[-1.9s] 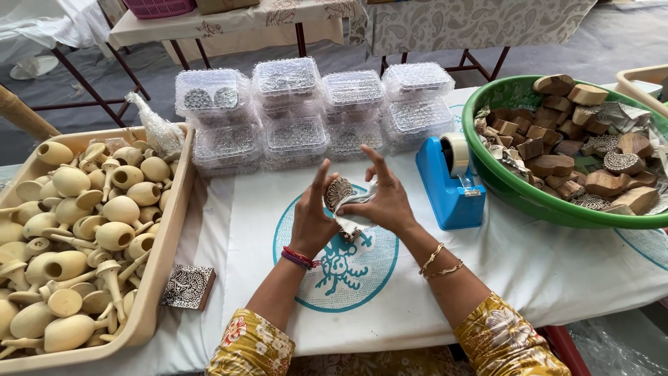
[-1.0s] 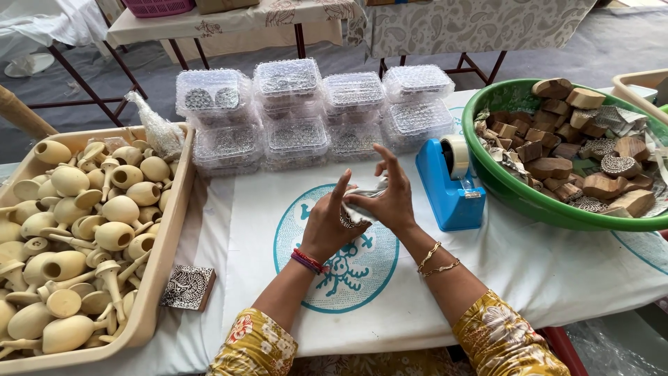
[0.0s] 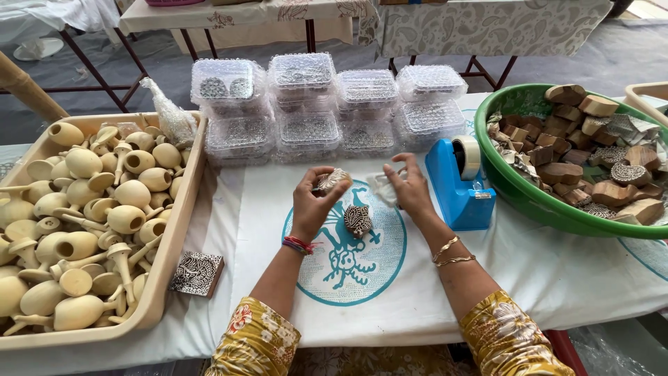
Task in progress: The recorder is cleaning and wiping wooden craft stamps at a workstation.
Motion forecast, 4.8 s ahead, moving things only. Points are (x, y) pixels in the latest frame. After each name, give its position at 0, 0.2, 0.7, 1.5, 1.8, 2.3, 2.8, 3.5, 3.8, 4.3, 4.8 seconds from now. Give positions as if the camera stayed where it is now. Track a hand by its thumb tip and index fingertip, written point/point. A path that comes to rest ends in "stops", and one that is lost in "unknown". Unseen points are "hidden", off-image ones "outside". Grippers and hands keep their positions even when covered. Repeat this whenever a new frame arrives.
carved wooden stamp block: (330, 183) (329, 183) (339, 191) (351, 200) stops
white wiping cloth: (384, 188) (394, 172) (345, 199) (362, 186) (361, 202) (361, 208) (360, 203) (368, 193) (375, 190) (382, 197) (377, 198)
left hand: (349, 188)/(331, 167) (332, 179)/(328, 176) (365, 213)/(344, 165) (370, 214)/(350, 166) (373, 221)/(355, 167) (369, 225)/(358, 167) (373, 227)/(357, 165) (366, 210)/(355, 170) (363, 203)/(357, 183) (365, 209)/(362, 187) (363, 209)/(361, 189)
right hand: (386, 167)/(394, 159) (396, 158)/(406, 155) (342, 208)/(342, 183) (361, 189)/(354, 175) (355, 208)/(349, 182) (357, 214)/(347, 184) (358, 204)/(351, 187) (369, 187)/(359, 187) (371, 185)/(362, 179) (375, 192)/(358, 184) (374, 200)/(362, 189)

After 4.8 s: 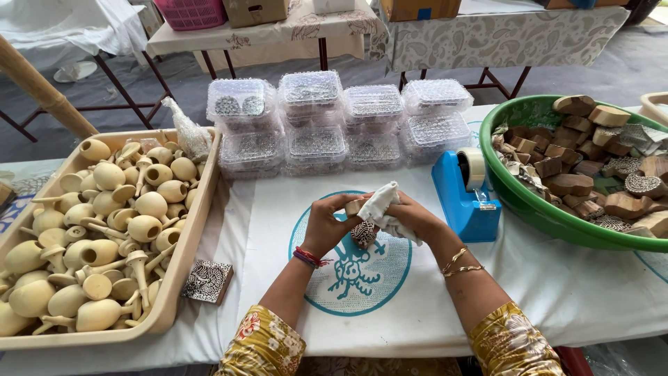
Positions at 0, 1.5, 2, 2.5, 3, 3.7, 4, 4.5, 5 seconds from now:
white wiping cloth: (382, 207) (369, 215) (371, 216) (380, 208) (371, 212) (376, 207) (387, 206) (381, 212) (366, 216)
left hand: (366, 218)/(364, 198) (371, 227)/(368, 208) (375, 228)/(373, 202) (369, 221)/(368, 198) (370, 222)/(369, 201) (367, 218)/(365, 198) (365, 216)/(361, 196) (358, 209)/(353, 190) (369, 223)/(367, 203)
right hand: (378, 209)/(367, 198) (369, 221)/(363, 203) (369, 223)/(362, 212) (377, 211)/(368, 201) (370, 217)/(365, 205) (372, 206)/(369, 200) (380, 202)/(370, 198) (375, 197)/(366, 204) (364, 215)/(363, 209)

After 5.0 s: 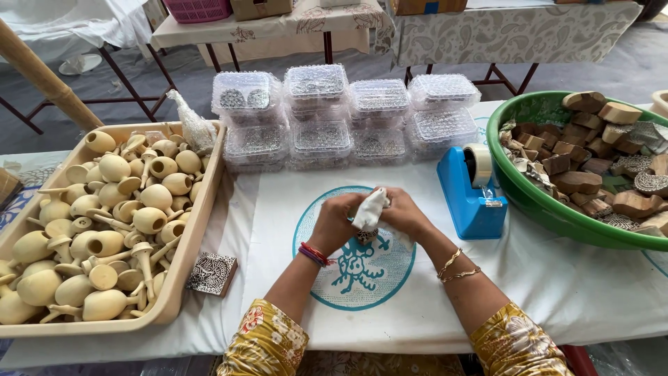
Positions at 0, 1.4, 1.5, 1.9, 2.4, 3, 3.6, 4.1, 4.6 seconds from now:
white wiping cloth: (371, 210) (383, 212) (378, 212) (389, 206) (379, 200) (384, 203) (383, 207) (378, 211) (387, 206)
left hand: (373, 218)/(372, 197) (377, 216)/(369, 172) (377, 218)/(372, 177) (372, 211)/(369, 191) (366, 206)/(362, 188) (366, 214)/(368, 194) (370, 218)/(371, 196) stops
right hand: (369, 209)/(368, 203) (380, 203)/(369, 198) (373, 207)/(363, 200) (384, 201)/(378, 191) (373, 194)/(365, 188) (378, 198)/(370, 191) (374, 202)/(366, 197) (372, 207)/(363, 198) (377, 203)/(368, 195)

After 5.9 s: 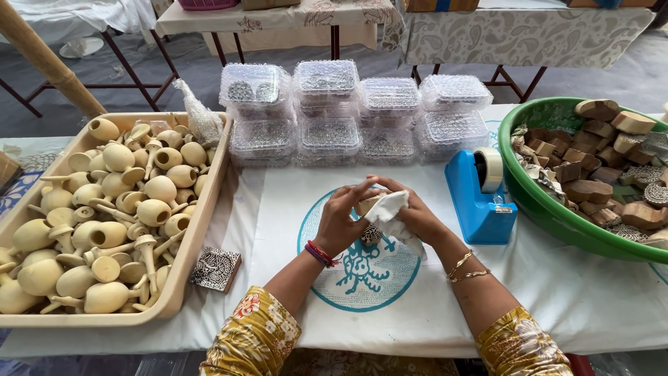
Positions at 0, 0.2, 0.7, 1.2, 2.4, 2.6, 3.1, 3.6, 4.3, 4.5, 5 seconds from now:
carved wooden stamp block: (368, 205) (367, 202) (370, 204) (380, 197) (377, 210) (374, 207) (366, 201) (359, 195) (357, 189) (368, 193) (365, 205)
white wiping cloth: (389, 214) (391, 206) (384, 211) (375, 214) (391, 212) (375, 216) (381, 215) (410, 180) (381, 202) (386, 198) (377, 190)
left hand: (379, 217)/(378, 180) (376, 213)/(373, 178) (375, 214)/(377, 181) (372, 218)/(374, 185) (380, 222)/(384, 200) (384, 222)/(383, 196) (384, 220)/(386, 193) (366, 196)/(368, 179) (359, 189)/(361, 168) (362, 188)/(376, 174) (354, 188)/(373, 190)
right hand: (386, 214)/(370, 179) (385, 204)/(375, 186) (379, 207)/(368, 182) (365, 220)/(377, 164) (384, 204)/(371, 176) (375, 213)/(369, 174) (377, 209)/(369, 189) (400, 179)/(417, 154) (379, 206)/(380, 186) (381, 194)/(388, 181) (381, 195)/(378, 180)

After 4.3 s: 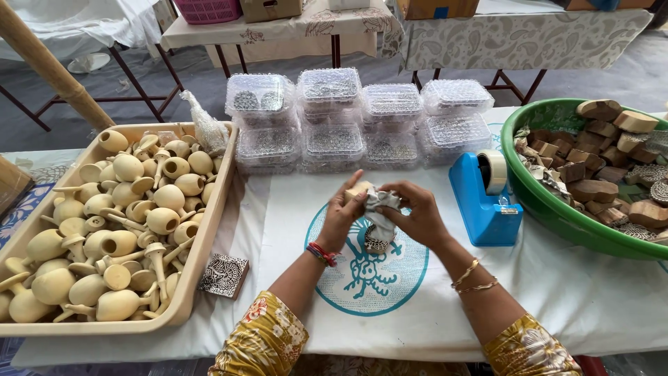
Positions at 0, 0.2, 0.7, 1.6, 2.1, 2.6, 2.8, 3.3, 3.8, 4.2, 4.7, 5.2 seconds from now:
carved wooden stamp block: (359, 194) (369, 198) (367, 209) (364, 204) (367, 206) (367, 206) (365, 207) (346, 198) stops
white wiping cloth: (382, 206) (387, 202) (378, 195) hidden hidden hidden hidden (368, 193) (367, 190) (365, 194) (365, 207) (362, 197)
left hand: (361, 194)/(362, 173) (363, 193)/(377, 179) (355, 193)/(375, 194) (365, 196)/(372, 196) (364, 194)/(372, 195) (365, 195)/(372, 195) (363, 197)/(371, 196) (328, 181)/(353, 183) (337, 187)/(359, 187) stops

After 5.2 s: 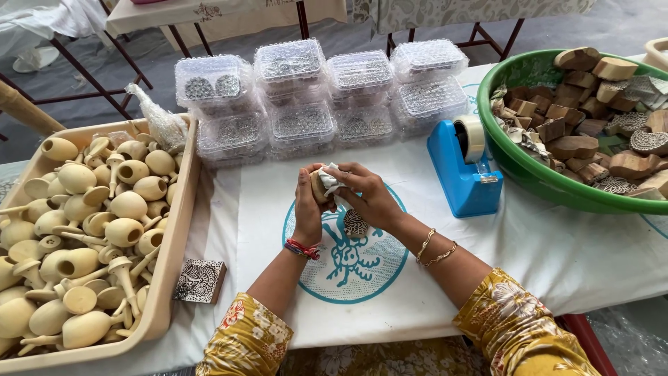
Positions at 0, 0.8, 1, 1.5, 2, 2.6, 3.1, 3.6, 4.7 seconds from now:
white wiping cloth: (332, 180) (328, 187) (340, 179) (341, 178) (336, 185) (333, 194) (331, 200) (334, 194) (343, 185)
left hand: (300, 172)/(325, 169) (301, 176)/(325, 167) (302, 176)/(327, 167) (305, 176)/(331, 171) (296, 175)/(321, 166) (283, 176)/(311, 165) (300, 176)/(329, 171) (309, 175)/(338, 174) (295, 173)/(322, 169)
right hand: (336, 194)/(324, 169) (333, 200)/(322, 179) (337, 190)/(331, 167) (337, 190)/(331, 166) (336, 200)/(327, 176) (334, 210)/(321, 192) (333, 217)/(320, 200) (335, 211)/(323, 195) (343, 203)/(333, 189)

